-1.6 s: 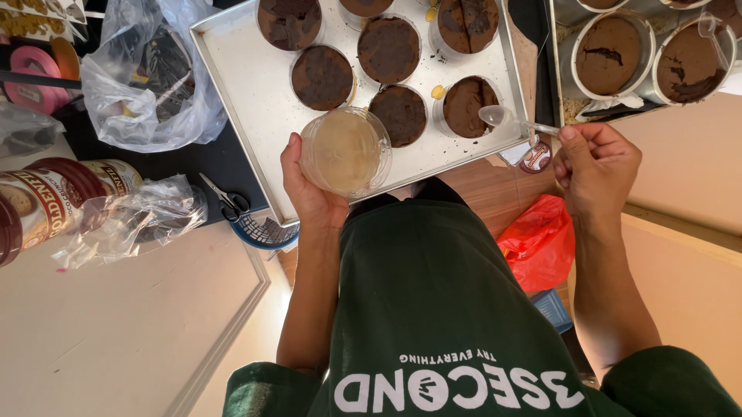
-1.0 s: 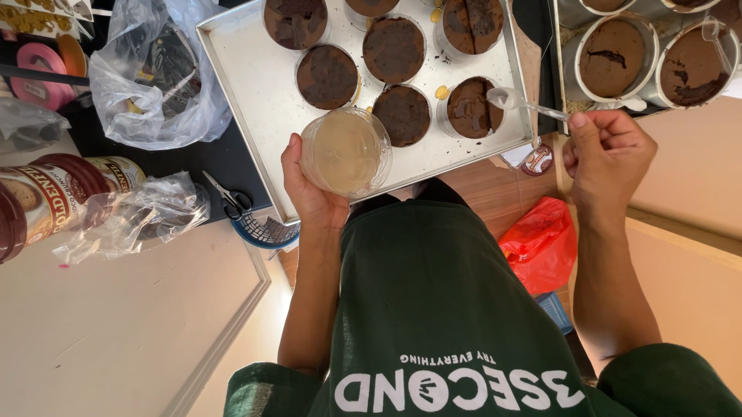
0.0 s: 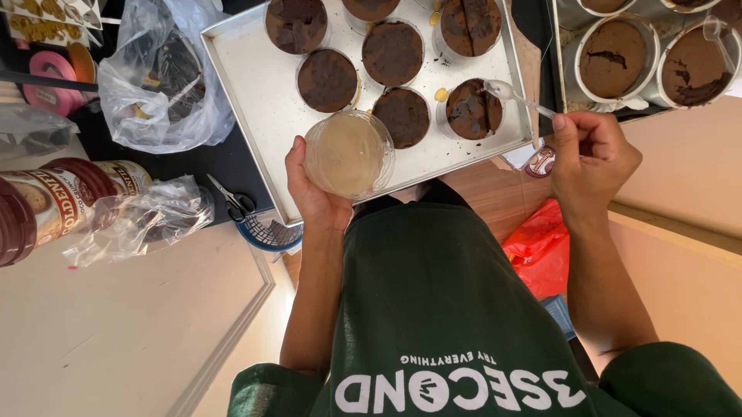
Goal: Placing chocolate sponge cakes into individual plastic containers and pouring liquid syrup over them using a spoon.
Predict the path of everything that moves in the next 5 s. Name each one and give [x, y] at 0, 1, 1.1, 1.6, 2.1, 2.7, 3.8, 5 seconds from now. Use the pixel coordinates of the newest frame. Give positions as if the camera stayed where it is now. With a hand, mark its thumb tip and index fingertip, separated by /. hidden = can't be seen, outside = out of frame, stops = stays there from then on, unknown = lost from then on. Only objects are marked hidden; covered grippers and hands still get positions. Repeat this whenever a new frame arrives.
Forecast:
clear plastic cup of syrup: [349, 154] [370, 158] [371, 159] [369, 158] [371, 157] [370, 155] [354, 161] [335, 168]
clear plastic spoon: [519, 100] [403, 163] [399, 162] [410, 159] [407, 167] [445, 132] [523, 32] [493, 55]
left hand: [293, 145]/[320, 133] [315, 132]/[340, 122] [315, 133]/[340, 122] [315, 134]/[340, 123] [315, 133]/[342, 122] [315, 128]/[341, 118] [301, 150]/[339, 125] [280, 164]/[315, 136]
right hand: [560, 118]/[566, 123] [444, 164]/[453, 168] [443, 164]/[451, 169] [449, 161]/[456, 170] [449, 155]/[450, 165] [495, 119]/[496, 129] [574, 31]/[577, 51] [552, 58]/[559, 66]

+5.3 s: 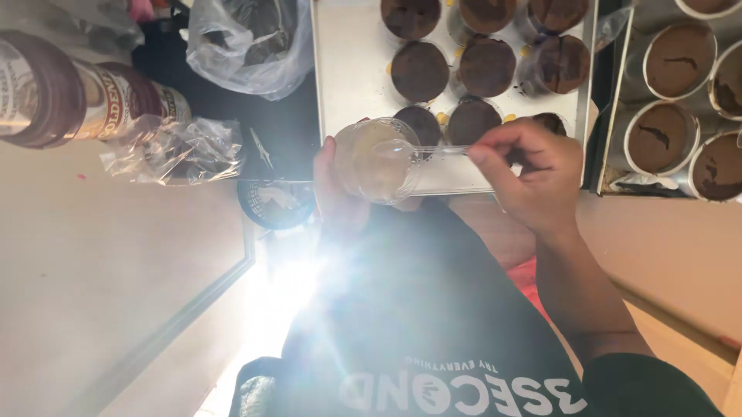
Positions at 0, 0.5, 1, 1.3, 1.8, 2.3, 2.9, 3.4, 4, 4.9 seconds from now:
clear plastic cup of syrup: [376, 160] [378, 158] [390, 159] [395, 154] [383, 149] [375, 148] [377, 147] [381, 149] [371, 152] [364, 153]
clear plastic spoon: [427, 149] [409, 156] [426, 171] [459, 148] [558, 22] outside outside outside [441, 120] [407, 145]
left hand: [313, 148]/[323, 136] [320, 137]/[346, 127] [337, 134]/[373, 119] [340, 131]/[377, 115] [334, 132]/[370, 113] [325, 134]/[359, 114] [325, 133]/[363, 111] [328, 133]/[365, 113] [316, 133]/[350, 114] [309, 134]/[339, 122]
right hand: [470, 146]/[482, 150] [441, 148]/[451, 154] [467, 162]/[467, 169] [514, 140]/[516, 149] [620, 21]/[615, 46] outside/[625, 8] outside/[603, 1] outside/[621, 10] [489, 106]/[498, 108] [445, 124]/[450, 131]

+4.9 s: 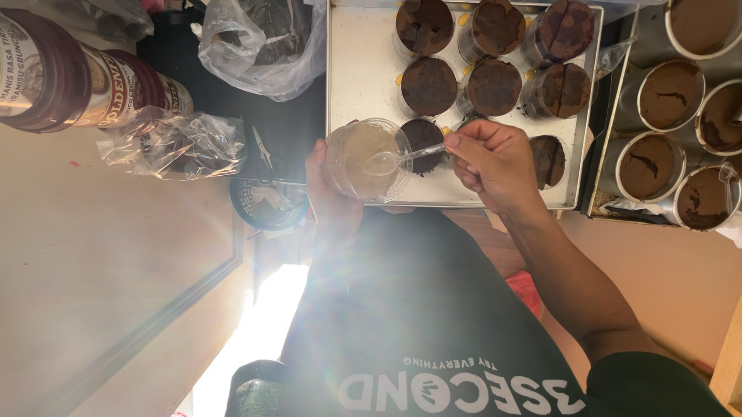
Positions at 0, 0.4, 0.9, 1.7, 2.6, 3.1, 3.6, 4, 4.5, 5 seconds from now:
clear plastic cup of syrup: [368, 160] [367, 161] [360, 160] [350, 161] [371, 162] [370, 164] [378, 172] [425, 180] [577, 208] [676, 102]
clear plastic spoon: [410, 155] [437, 135] [485, 67] [494, 21] [548, 86] [559, 95] [419, 165] [452, 177] [618, 206] [706, 103]
left hand: [315, 138]/[345, 128] [313, 139]/[345, 131] [308, 148]/[339, 128] [298, 154]/[333, 135] [320, 148]/[355, 130] [319, 151]/[351, 133] [328, 145]/[361, 133] [379, 147]/[412, 131] [526, 172]/[555, 180] [559, 196]/[576, 195]
right hand: [449, 138]/[452, 145] [482, 118]/[482, 125] [533, 58]/[534, 74] [542, 18]/[538, 39] [595, 93]/[597, 108] [589, 107]/[595, 115] [457, 162]/[458, 158] [464, 194]/[471, 188] [640, 223]/[634, 229] [722, 121]/[702, 134]

